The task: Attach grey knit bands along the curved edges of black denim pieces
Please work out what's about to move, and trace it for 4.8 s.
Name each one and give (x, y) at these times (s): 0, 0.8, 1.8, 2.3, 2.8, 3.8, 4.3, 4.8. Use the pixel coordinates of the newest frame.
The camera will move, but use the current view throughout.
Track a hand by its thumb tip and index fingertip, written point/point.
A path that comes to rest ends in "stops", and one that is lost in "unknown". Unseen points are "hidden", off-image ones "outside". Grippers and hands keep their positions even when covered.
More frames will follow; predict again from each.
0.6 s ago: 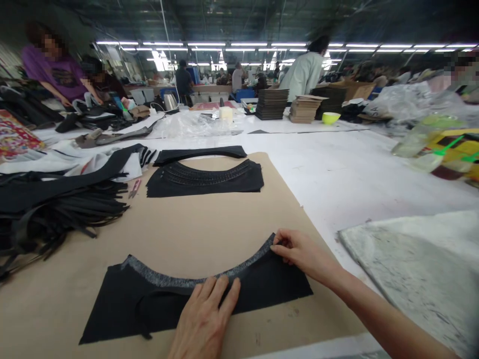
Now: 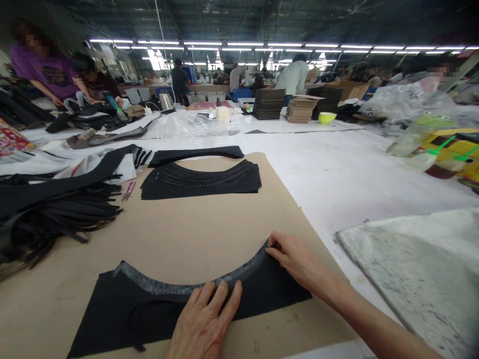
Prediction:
narrow dark grey knit band: (202, 292) (202, 290) (214, 289) (200, 294) (201, 290) (208, 293) (209, 297) (216, 288)
left hand: (217, 313)/(241, 285) (226, 310)/(240, 285) (223, 321)/(225, 299) (144, 291)/(152, 298) (152, 302)/(154, 302) unknown
right hand: (272, 248)/(273, 253) (274, 249)/(275, 247) (256, 252)/(258, 246) (217, 303)/(196, 299) (215, 303)/(192, 301) (205, 305)/(198, 311) (202, 312)/(195, 309) (196, 291)/(198, 302)

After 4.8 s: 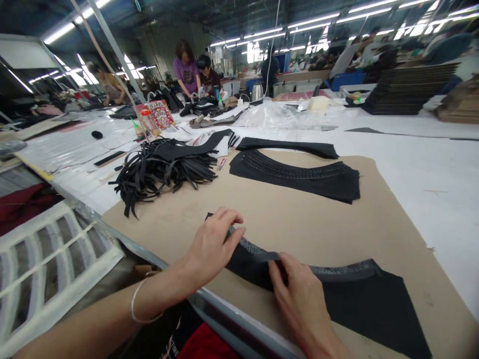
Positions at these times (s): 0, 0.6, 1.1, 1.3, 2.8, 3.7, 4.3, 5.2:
narrow dark grey knit band: (292, 268) (289, 264) (283, 265) (282, 264) (283, 263) (268, 257) (267, 256) (254, 251)
left hand: (246, 235)/(247, 237) (257, 285)/(267, 273) (232, 262)/(240, 254) (229, 252)/(234, 253) (241, 243)/(240, 241) (225, 228)/(225, 229) (226, 229)/(225, 226) (211, 231)/(224, 226)
right hand: (274, 260)/(271, 269) (281, 262)/(279, 264) (278, 276)/(269, 265) (280, 278)/(268, 264) (285, 283)/(269, 263) (253, 270)/(238, 249) (252, 266)/(237, 245) (244, 257)/(230, 239)

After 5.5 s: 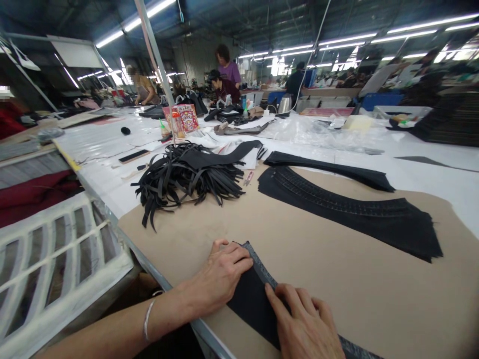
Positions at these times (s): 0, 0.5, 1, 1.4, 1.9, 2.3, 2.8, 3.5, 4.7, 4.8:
curved black denim piece: (308, 335) (306, 337) (305, 336) (304, 335) (301, 332) (300, 329) (298, 329) (299, 332) outside outside
narrow dark grey knit band: (305, 319) (303, 316) (302, 316) (301, 313) (298, 311) (297, 310) (296, 309) (295, 310) (348, 350) (348, 351)
left hand: (244, 265)/(255, 267) (246, 252)/(259, 248) (246, 250)/(252, 255) (245, 246)/(250, 255) (232, 240)/(247, 249) (233, 257)/(248, 258) (231, 259)/(246, 259) (228, 261)/(241, 259) (253, 277)/(275, 289) (255, 278)/(275, 290)
right hand: (284, 313)/(266, 286) (264, 277)/(262, 263) (261, 269)/(258, 268) (263, 276)/(252, 264) (266, 282)/(250, 261) (263, 275)/(248, 256) (260, 274)/(246, 250) (257, 273)/(245, 240) (283, 297)/(278, 295) (283, 298)/(278, 296)

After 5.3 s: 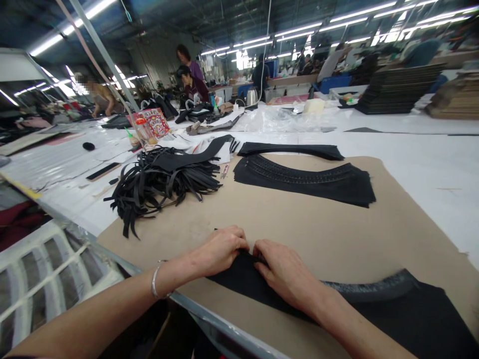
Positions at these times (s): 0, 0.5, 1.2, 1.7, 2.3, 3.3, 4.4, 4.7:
curved black denim piece: (316, 301) (316, 302) (319, 302) (319, 301) (326, 306) (327, 313) (318, 330) (323, 333)
narrow dark grey knit band: (307, 283) (307, 283) (308, 283) (308, 285) (313, 288) (315, 291) (310, 305) (313, 307)
left hand: (237, 249)/(249, 256) (237, 254)/(252, 258) (241, 260)/(263, 257) (252, 276)/(272, 270) (256, 279)/(278, 276) (296, 309)/(317, 295) (302, 320)/(324, 303) (304, 326)/(327, 313)
right hand: (262, 264)/(256, 261) (264, 266)/(260, 267) (280, 276)/(270, 280) (284, 279)/(278, 284) (311, 290)/(304, 300) (326, 299)/(326, 309) (325, 313)/(319, 319) (346, 323)/(344, 332)

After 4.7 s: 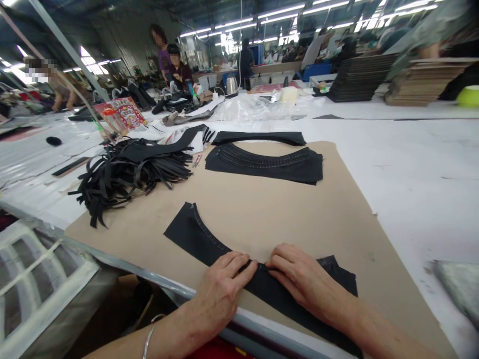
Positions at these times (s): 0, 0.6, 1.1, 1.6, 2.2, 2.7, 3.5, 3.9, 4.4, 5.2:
left hand: (241, 277)/(260, 266) (247, 277)/(272, 266) (272, 276)/(291, 270) (281, 285)/(297, 277) (294, 283)/(312, 279) (295, 283)/(316, 285) (306, 296)/(321, 282) (304, 296)/(323, 277) (308, 296)/(331, 283) (314, 297)/(338, 282)
right hand: (272, 271)/(271, 277) (294, 274)/(292, 282) (301, 276)/(304, 284) (307, 284)/(308, 273) (318, 288)/(316, 279) (325, 285)/(320, 281) (340, 286)/(335, 293) (347, 288)/(338, 293) (361, 292)/(339, 288) (386, 296)/(349, 272)

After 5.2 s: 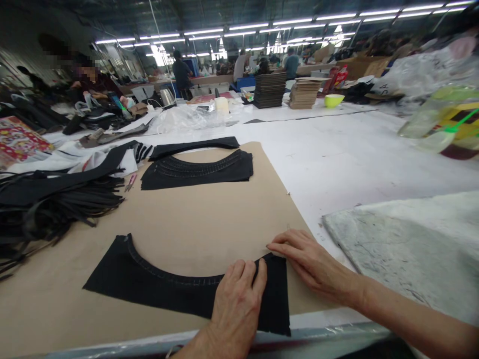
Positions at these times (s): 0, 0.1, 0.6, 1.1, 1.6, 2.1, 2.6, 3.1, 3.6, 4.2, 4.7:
curved black denim piece: (187, 295) (187, 295) (184, 294) (184, 293) (192, 295) (198, 297) stops
narrow dark grey knit band: (189, 281) (189, 281) (188, 281) (189, 280) (196, 282) (200, 283) stops
left hand: (249, 282)/(265, 260) (249, 283)/(264, 260) (248, 284)/(263, 260) (249, 279)/(265, 258) (266, 256)/(273, 258) (266, 262)/(271, 266) (266, 260)/(270, 266) (262, 252)/(267, 254) (266, 260)/(270, 264) (257, 249)/(263, 254) (255, 271)/(274, 256)
right hand: (290, 257)/(266, 249) (289, 266)/(263, 255) (294, 272)/(265, 257) (288, 267)/(277, 257) (289, 270)/(280, 263) (290, 271)/(284, 267) (291, 273)/(284, 270) (292, 276)/(281, 268) stops

